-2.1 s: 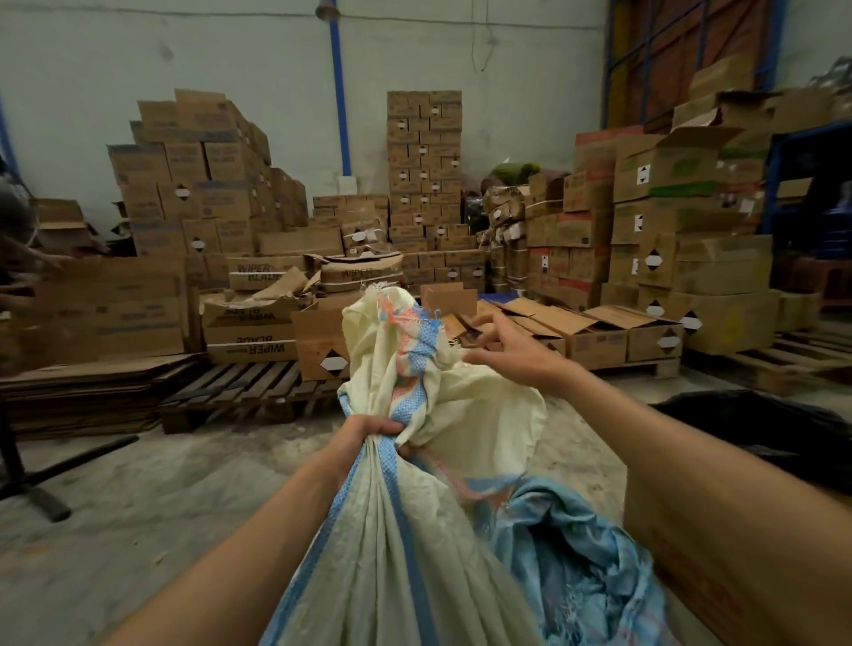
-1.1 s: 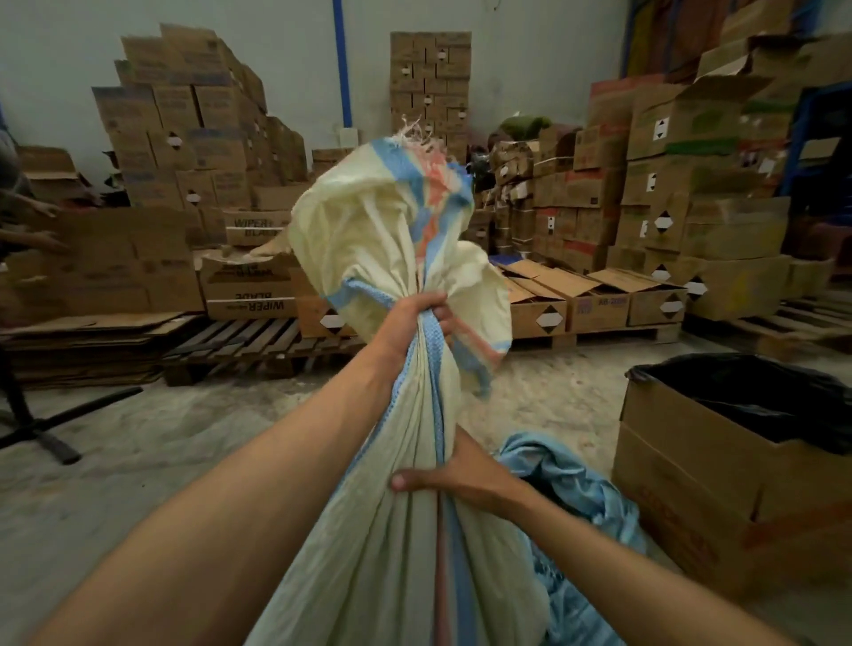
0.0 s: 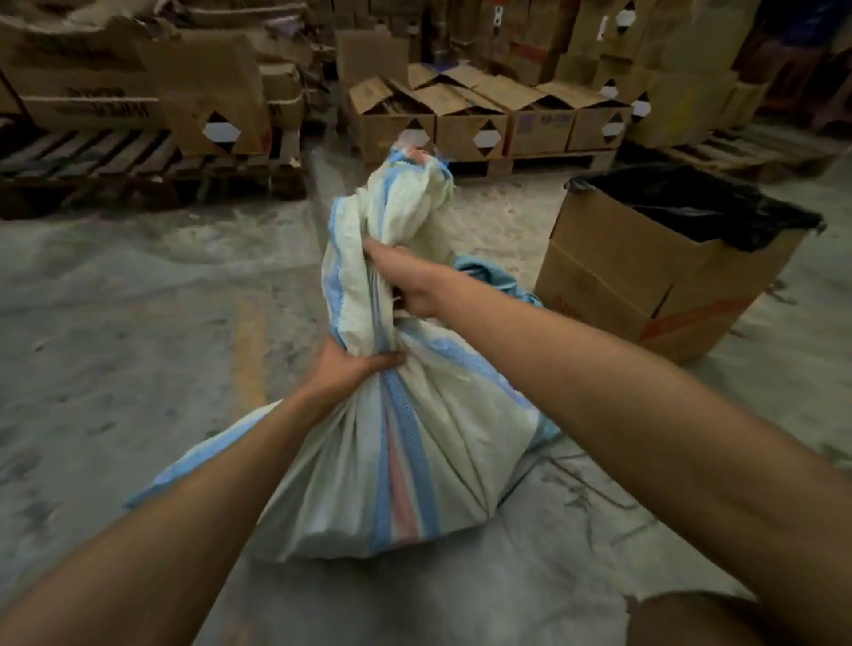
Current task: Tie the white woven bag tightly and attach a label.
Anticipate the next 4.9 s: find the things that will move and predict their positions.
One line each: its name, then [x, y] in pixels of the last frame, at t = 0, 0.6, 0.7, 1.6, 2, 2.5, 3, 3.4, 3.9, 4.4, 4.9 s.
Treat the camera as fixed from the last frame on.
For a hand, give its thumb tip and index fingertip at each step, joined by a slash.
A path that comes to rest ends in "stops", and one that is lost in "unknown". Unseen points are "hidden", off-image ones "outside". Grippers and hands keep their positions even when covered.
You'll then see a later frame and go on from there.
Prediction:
white woven bag with blue and red stripes: [393, 426] [407, 458] [408, 464] [402, 468] [405, 455] [363, 451] [252, 444] [240, 459] [233, 480] [195, 525] [195, 525]
thin black tie string: hidden hidden hidden hidden [642, 439] [428, 349] [396, 382] [372, 408] [358, 397] [252, 444] [206, 400]
left hand: [405, 359]/[378, 325] [412, 394]/[382, 375] [422, 405]/[389, 385] [401, 418]/[395, 403] [408, 369]/[402, 373] [332, 339]/[325, 329] [218, 315]/[221, 309] [226, 353]/[221, 332] [210, 404]/[132, 396] [45, 455]/[17, 478] [110, 382]/[117, 415]
right hand: [350, 237]/[355, 264] [540, 443]/[542, 444] [541, 450]/[546, 451] [555, 454]/[551, 462] [597, 355]/[582, 368] [439, 341]/[444, 346] [323, 347]/[326, 347] [274, 357]/[264, 356] [277, 385]/[284, 399] [276, 441]/[288, 455] [183, 369]/[207, 395]

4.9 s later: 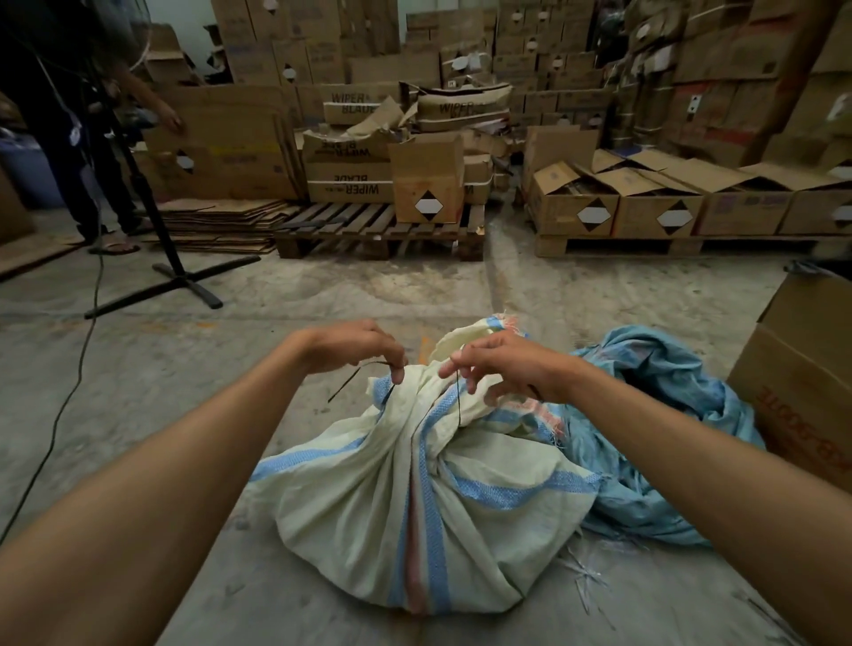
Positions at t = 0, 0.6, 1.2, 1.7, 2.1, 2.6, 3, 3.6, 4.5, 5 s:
thin black tie string: [457, 386] [424, 350] [434, 365] [414, 375] [420, 374] [428, 372] [419, 385] [400, 415] [401, 427] [410, 410]
left hand: [405, 358]/[401, 382] [408, 356]/[420, 341] [421, 375]/[417, 354] [397, 376]/[396, 359] [389, 379]/[415, 373] [429, 380]/[425, 394] [369, 351]/[379, 370] [383, 368]/[360, 382] [390, 421]/[390, 427] [405, 392]/[411, 396]
right hand: [450, 359]/[455, 383] [437, 348]/[428, 337] [433, 356]/[431, 341] [418, 366]/[419, 390] [420, 354]/[415, 373] [425, 352]/[425, 370] [436, 382]/[449, 388] [468, 423]/[478, 421] [417, 428]/[421, 426] [429, 414]/[438, 426]

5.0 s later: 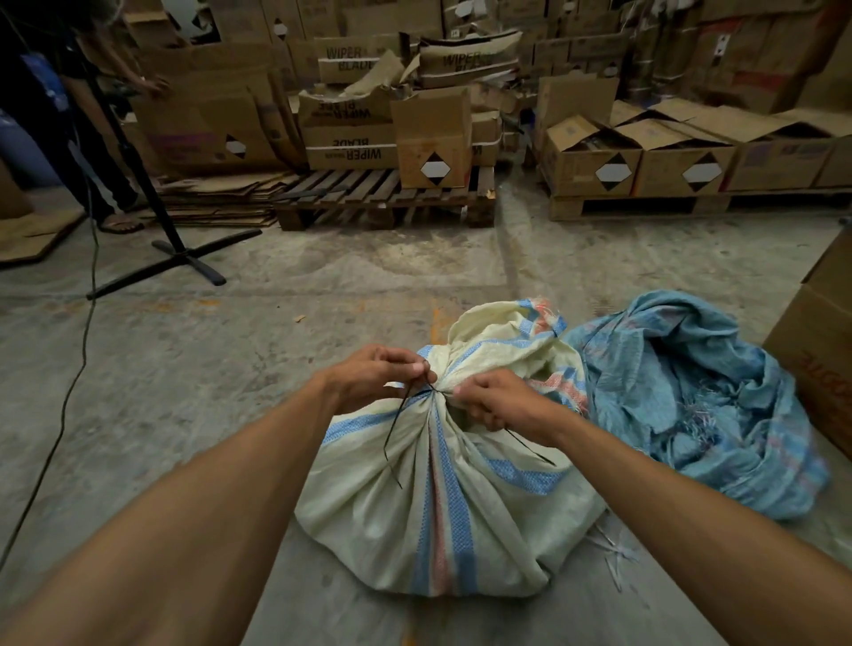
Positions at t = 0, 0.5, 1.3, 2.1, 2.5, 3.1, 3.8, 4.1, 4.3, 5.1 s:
white woven bag with blue and red stripes: [446, 466] [446, 466] [446, 466] [446, 466] [446, 466] [446, 466] [446, 466] [446, 466] [446, 466] [428, 402]
thin black tie string: [431, 389] [435, 377] [443, 380] [441, 393] [436, 404] [437, 399] [436, 399] [427, 407] [426, 410] [377, 350]
left hand: [425, 369]/[431, 374] [437, 340]/[437, 358] [435, 381]/[422, 361] [433, 405]/[426, 377] [422, 399]/[417, 372] [420, 394]/[427, 387] [422, 396]/[423, 401] [395, 402]/[392, 405] [393, 401]/[386, 409] [381, 320]/[372, 301]
right hand: [451, 392]/[462, 405] [449, 359]/[445, 361] [448, 382]/[452, 368] [443, 388]/[450, 388] [444, 392]/[435, 387] [441, 395]/[442, 402] [450, 388]/[450, 395] [467, 404]/[471, 417] [469, 407]/[474, 421] [475, 330]/[474, 341]

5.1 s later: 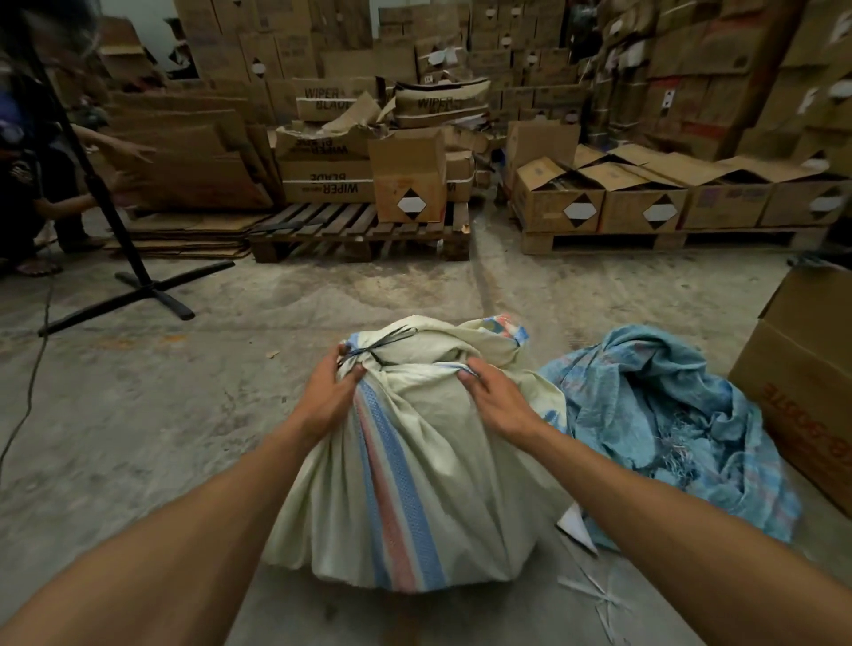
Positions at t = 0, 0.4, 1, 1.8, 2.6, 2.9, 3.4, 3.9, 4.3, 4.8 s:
white woven bag with blue and red stripes: [413, 453] [379, 382] [390, 432] stops
white paper label: [576, 527] [576, 527] [576, 527] [576, 527] [559, 513] [566, 487] [578, 442] [605, 412] [608, 410] [587, 420]
blue woven bag: [659, 426] [659, 426] [659, 426] [659, 426] [641, 433] [643, 434] [648, 413] [667, 395] [672, 396] [668, 406]
left hand: [362, 362]/[352, 341] [326, 301]/[323, 287] [354, 384]/[347, 381] [512, 447]/[511, 444] [552, 491]/[539, 470] [538, 490]/[536, 474] [553, 440]/[549, 423] [581, 422]/[589, 398] [588, 417]/[598, 397] [564, 428]/[575, 405]
right hand: [457, 371]/[457, 382] [428, 311]/[427, 328] [442, 394]/[446, 404] [536, 467]/[537, 430] [588, 508]/[578, 478] [566, 507]/[551, 481] [594, 448]/[607, 452] [636, 409]/[643, 415] [637, 410]/[635, 407] [588, 421]/[593, 421]

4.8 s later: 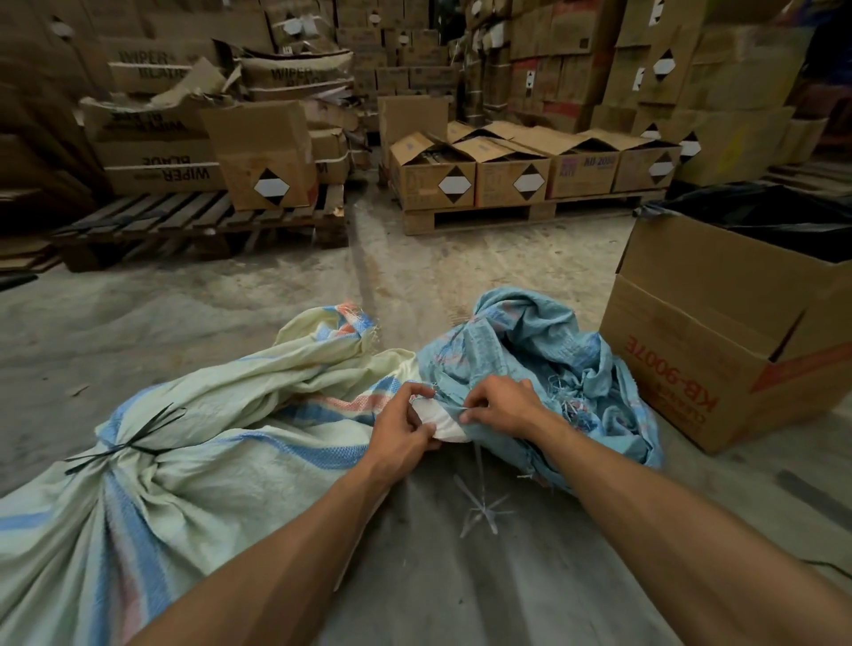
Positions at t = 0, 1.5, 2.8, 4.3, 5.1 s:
white paper label: [439, 420] [359, 433] [263, 418] [257, 490] [242, 509]
blue woven bag: [539, 380] [541, 401] stops
left hand: [429, 428]/[436, 399] [339, 411]/[354, 401] [228, 425]/[224, 437] [178, 462]/[171, 416] [177, 507]/[153, 499]
right hand: [457, 413]/[464, 411] [359, 462]/[370, 433] [377, 419]/[379, 420] [270, 447]/[262, 438] [242, 515]/[228, 451]

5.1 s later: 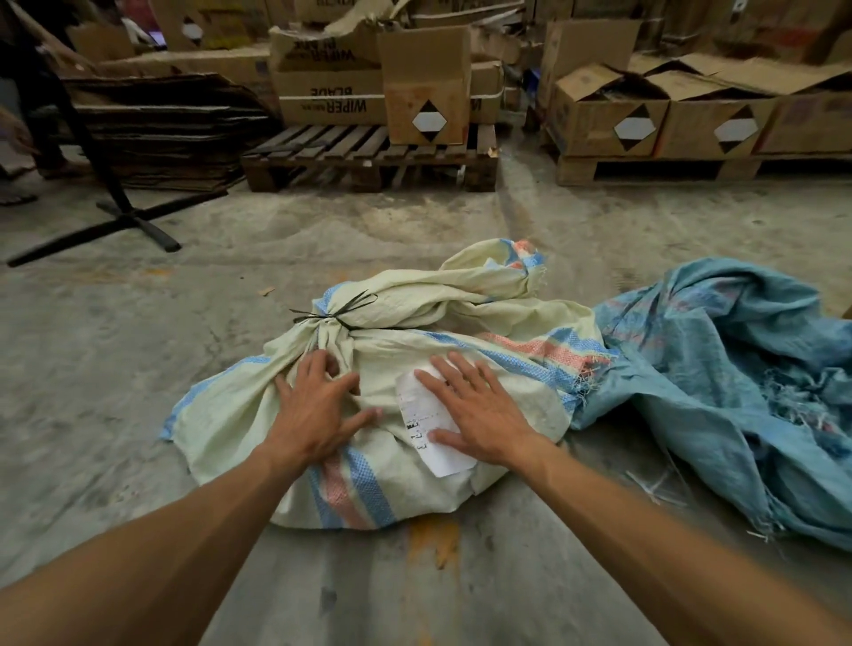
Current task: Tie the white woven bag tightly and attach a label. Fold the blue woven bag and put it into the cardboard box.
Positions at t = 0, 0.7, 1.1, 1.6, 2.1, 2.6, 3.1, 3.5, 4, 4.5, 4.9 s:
white paper label: [434, 424] [443, 406] [449, 409] [447, 419] [447, 419] [447, 419] [447, 419] [447, 419] hidden hidden hidden
blue woven bag: [732, 386] [732, 386] [732, 386] [732, 386] [732, 386] [732, 386] [732, 386] [732, 386] [753, 423] [843, 335] outside
left hand: [381, 407]/[358, 395] [439, 426]/[418, 351] [437, 459]/[413, 356] [438, 468]/[411, 365] [442, 466]/[406, 363] [442, 420]/[410, 384] [583, 358]/[564, 357] [740, 376]/[697, 353] [729, 333]/[702, 355] [791, 274]/[750, 278] outside
right hand: [429, 429]/[421, 368] [440, 443]/[444, 354] [465, 442]/[463, 376] [484, 494]/[469, 432] [477, 439]/[451, 397] [495, 455]/[465, 413] [697, 278]/[653, 220] [805, 365]/[809, 330] outside outside outside

